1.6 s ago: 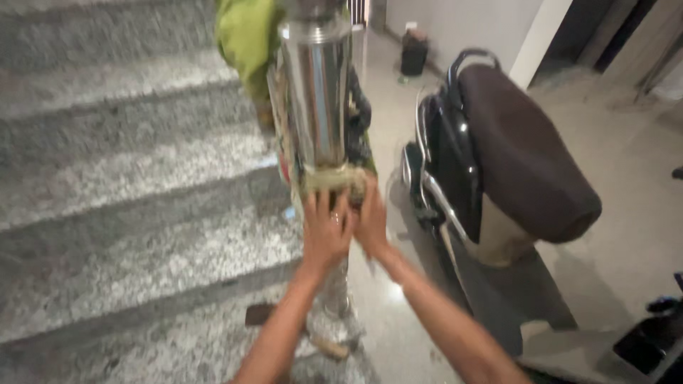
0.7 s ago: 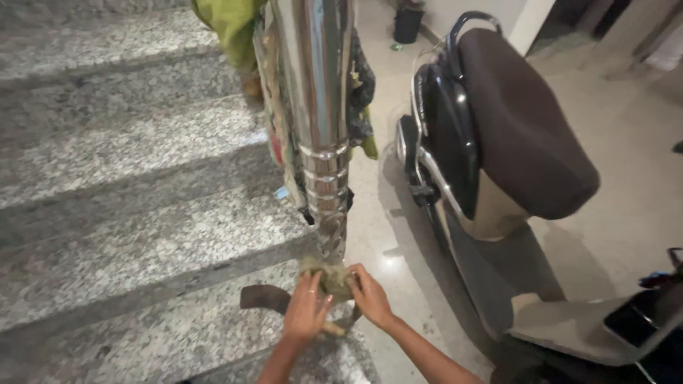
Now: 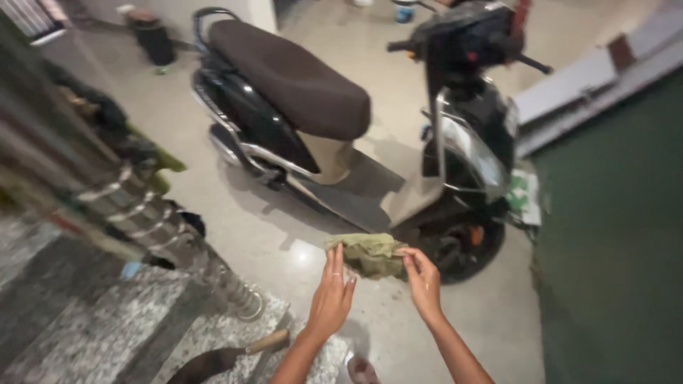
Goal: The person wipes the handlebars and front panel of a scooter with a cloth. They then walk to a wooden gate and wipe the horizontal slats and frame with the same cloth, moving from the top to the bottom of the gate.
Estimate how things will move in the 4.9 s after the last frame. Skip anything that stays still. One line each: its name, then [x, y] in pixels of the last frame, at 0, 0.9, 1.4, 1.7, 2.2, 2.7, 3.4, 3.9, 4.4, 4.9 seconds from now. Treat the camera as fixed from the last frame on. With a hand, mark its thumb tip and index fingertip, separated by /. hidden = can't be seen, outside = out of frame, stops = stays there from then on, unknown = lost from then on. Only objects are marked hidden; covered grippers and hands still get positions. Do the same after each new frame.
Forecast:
olive green cloth: [371, 256] [468, 233] [437, 190] [436, 131] [453, 132] [447, 115] [448, 121] [467, 101] [457, 81] [465, 77]
left hand: [353, 277]/[336, 245] [461, 234]/[449, 227] [428, 190]/[426, 193] [412, 148]/[409, 150] [431, 117]/[429, 116] [429, 113]/[427, 113] [416, 112]/[415, 110] [434, 92]/[435, 92] [420, 91]/[422, 88] [405, 99]/[406, 93]
right hand: [404, 254]/[398, 251] [501, 212]/[491, 209] [459, 170]/[449, 175] [460, 123]/[451, 117] [453, 109]/[460, 93] [454, 86]/[455, 82] [454, 96]/[453, 86] [492, 78]/[494, 77] [466, 70]/[475, 62] [476, 66]/[490, 61]

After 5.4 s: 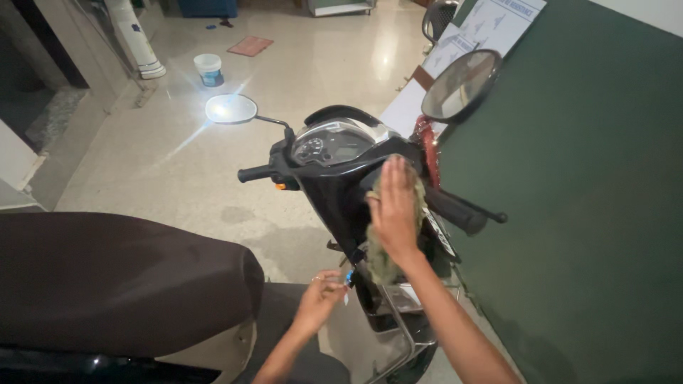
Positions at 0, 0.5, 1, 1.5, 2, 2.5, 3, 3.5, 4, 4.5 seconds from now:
olive green cloth: [386, 226] [360, 207] [352, 214] [325, 256] [332, 246] outside outside outside outside outside
left hand: [343, 291]/[338, 274] [316, 294]/[311, 280] [303, 298]/[302, 285] [262, 339]/[253, 330] outside outside outside outside outside outside
right hand: [374, 197]/[391, 164] [330, 214]/[338, 183] [328, 219]/[336, 185] [308, 235]/[328, 205] [302, 238]/[311, 218] [172, 338]/[148, 344] outside outside outside outside

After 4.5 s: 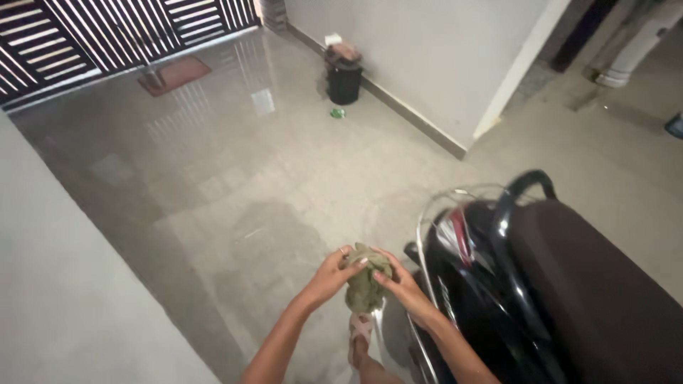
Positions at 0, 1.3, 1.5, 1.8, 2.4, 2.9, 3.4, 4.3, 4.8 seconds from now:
olive green cloth: [365, 279] [286, 82] [282, 63] [257, 25] outside outside outside outside outside
left hand: [362, 262]/[360, 261] [273, 68]/[269, 70] [265, 49]/[263, 54] [234, 14]/[236, 20] outside outside outside outside outside
right hand: [375, 273]/[373, 252] [305, 65]/[300, 75] [298, 43]/[293, 54] [272, 14]/[266, 26] outside outside outside outside outside

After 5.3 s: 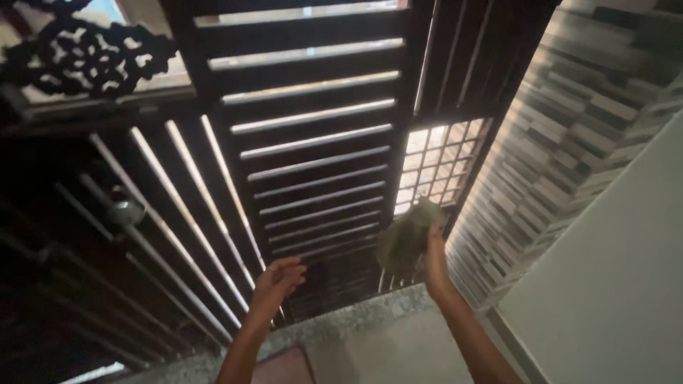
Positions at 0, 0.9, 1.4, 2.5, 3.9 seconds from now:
olive green cloth: [407, 239] [334, 167] [367, 145] [279, 186] [256, 177]
left hand: [295, 268]/[297, 261] [271, 197]/[271, 193] [280, 180]/[283, 179] [263, 181]/[267, 180] [254, 181]/[259, 178]
right hand: [436, 226]/[418, 220] [305, 161]/[310, 158] [345, 149]/[351, 140] [293, 174]/[294, 160] [265, 178]/[267, 161]

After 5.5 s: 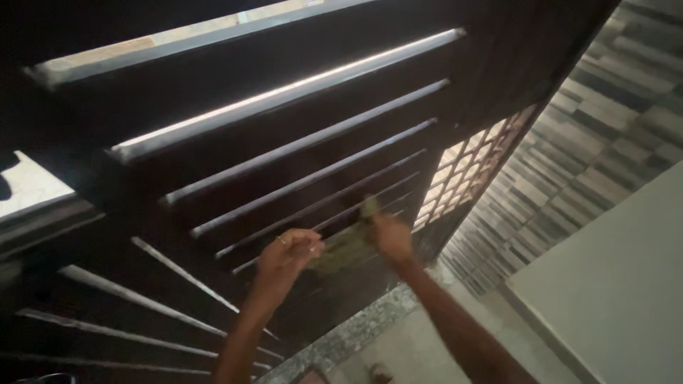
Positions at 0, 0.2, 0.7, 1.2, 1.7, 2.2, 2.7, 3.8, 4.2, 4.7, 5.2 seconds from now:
olive green cloth: [350, 241] [422, 176] [362, 225] [352, 228] [411, 188] [242, 307] [332, 249] [305, 250] [419, 154] [370, 229] [388, 206]
left hand: [311, 244]/[316, 239] [321, 238]/[325, 231] [332, 224]/[337, 216] [327, 231]/[330, 224] [277, 258]/[280, 249] [232, 277]/[239, 268] [229, 281]/[237, 273] [253, 257]/[261, 248] [273, 244]/[279, 238] [312, 239]/[315, 233] [319, 237]/[323, 231]
right hand: [371, 223]/[376, 219] [407, 196]/[417, 182] [378, 207]/[384, 198] [355, 212]/[358, 187] [386, 192]/[404, 177] [247, 283]/[250, 273] [303, 251]/[315, 235] [315, 217]/[318, 183] [388, 171]/[406, 152] [398, 190]/[406, 175] [395, 176]/[406, 167]

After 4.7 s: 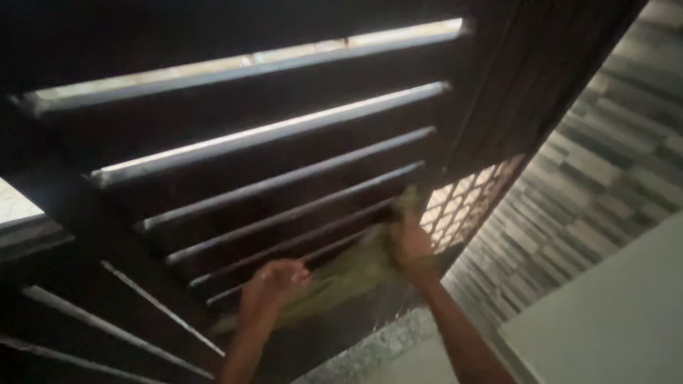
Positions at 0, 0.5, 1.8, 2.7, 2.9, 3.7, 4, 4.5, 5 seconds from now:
olive green cloth: [355, 267] [376, 244] [282, 304] [264, 284] [235, 288] [270, 281] [280, 282] [277, 304] [267, 304]
left hand: [293, 274]/[297, 268] [300, 273]/[306, 267] [176, 321]/[189, 313] [183, 320]/[195, 313] [172, 322]/[187, 312] [169, 328]/[185, 318] [167, 329]/[183, 319] [167, 329]/[185, 321] [181, 320]/[195, 310]
right hand: [385, 229]/[395, 214] [383, 215]/[395, 206] [228, 304]/[234, 287] [257, 280]/[265, 262] [245, 303]/[246, 286] [216, 271]/[226, 254] [278, 248]/[297, 222] [283, 250]/[294, 226] [272, 262]/[291, 232]

